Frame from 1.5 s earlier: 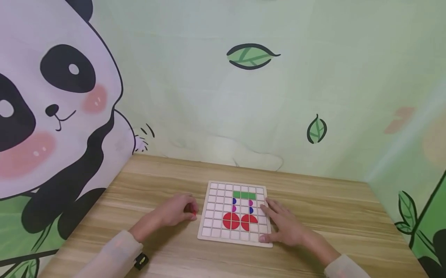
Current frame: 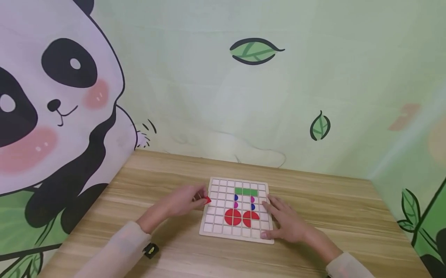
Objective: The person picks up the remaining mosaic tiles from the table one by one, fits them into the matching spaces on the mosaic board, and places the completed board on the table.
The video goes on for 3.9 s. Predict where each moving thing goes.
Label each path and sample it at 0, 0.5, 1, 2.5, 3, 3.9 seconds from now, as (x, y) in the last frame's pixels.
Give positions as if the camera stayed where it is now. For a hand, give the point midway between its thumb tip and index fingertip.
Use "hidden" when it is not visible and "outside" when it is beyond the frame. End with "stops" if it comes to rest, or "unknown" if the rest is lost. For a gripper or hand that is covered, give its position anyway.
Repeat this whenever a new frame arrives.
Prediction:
red quarter-circle mosaic tile: (208, 200) (227, 206) (247, 214) (257, 223) stops
left hand: (206, 196) (223, 200) (242, 208) (252, 220) stops

